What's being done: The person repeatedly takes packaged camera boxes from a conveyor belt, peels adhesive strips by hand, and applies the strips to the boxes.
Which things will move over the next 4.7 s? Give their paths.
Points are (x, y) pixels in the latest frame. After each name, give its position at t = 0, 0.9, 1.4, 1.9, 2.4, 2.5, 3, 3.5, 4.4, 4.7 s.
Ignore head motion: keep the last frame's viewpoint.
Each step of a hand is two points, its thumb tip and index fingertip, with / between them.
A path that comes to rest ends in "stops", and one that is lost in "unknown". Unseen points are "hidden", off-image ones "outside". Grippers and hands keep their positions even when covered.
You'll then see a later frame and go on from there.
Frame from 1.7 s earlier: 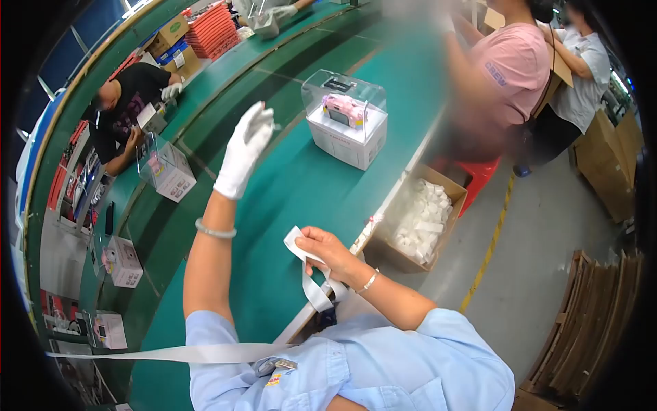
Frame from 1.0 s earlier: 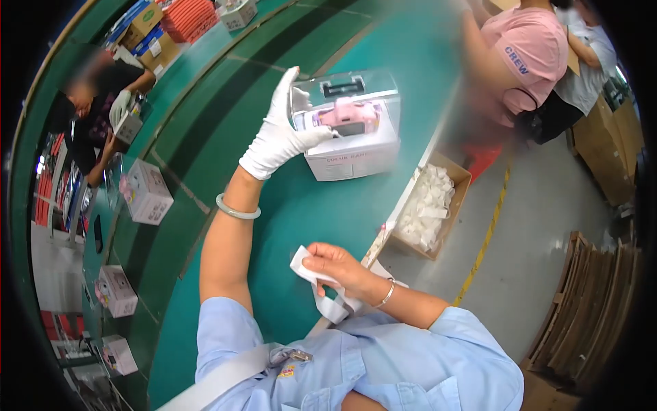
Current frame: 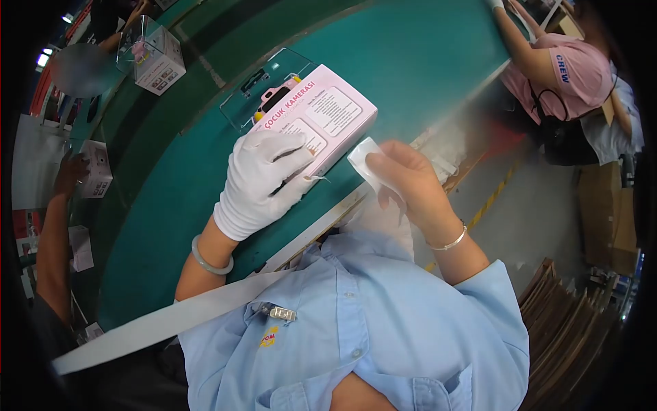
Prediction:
pink toy camera box with clear lid: (303, 118) (314, 102) (313, 100) (312, 115) (314, 116) (322, 111) (151, 65) (117, 117) stops
long white sticker backing strip: (370, 166) (367, 163) (376, 159) (391, 174) (387, 138) (387, 139) (365, 100) (337, 136) (351, 169) (358, 171)
left hand: (310, 176)/(308, 154) (338, 133)/(335, 121) (353, 128)/(349, 112) (329, 110)/(325, 92) (256, 87)/(244, 84) (260, 79)/(247, 73) (132, 47)/(118, 47) (307, 143)/(301, 101) (338, 163)/(343, 149) (350, 170)/(354, 159)
right hand: (377, 151)/(372, 161) (367, 147)/(371, 161) (376, 148)/(380, 162) (394, 162)/(395, 174) (398, 93)/(391, 95) (399, 88)/(389, 89) (369, 80)/(362, 88) (342, 114)/(337, 119) (357, 161)/(350, 156) (360, 162)/(355, 155)

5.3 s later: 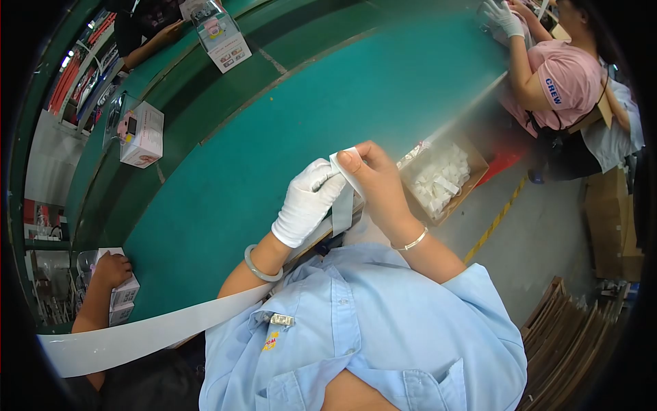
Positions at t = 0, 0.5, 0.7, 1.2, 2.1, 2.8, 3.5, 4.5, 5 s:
long white sticker backing strip: (345, 173) (354, 159) (363, 149) (389, 138) (416, 113) (425, 100) (444, 97) (445, 89) (451, 83)
left hand: (341, 180)/(344, 175) (349, 169)/(351, 165) (355, 152)/(358, 147) (384, 147)/(382, 135) (410, 118)/(407, 127) (416, 99)/(415, 101) (394, 82)/(396, 89) (400, 81)/(403, 83) (406, 76)/(409, 78)
right hand: (342, 155)/(343, 163) (353, 146)/(351, 152) (367, 143)/(363, 143) (394, 122)/(390, 127) (425, 99)/(414, 104) (429, 88)/(425, 91) (442, 76)/(434, 81) (443, 72)/(437, 77) (449, 68)/(442, 72)

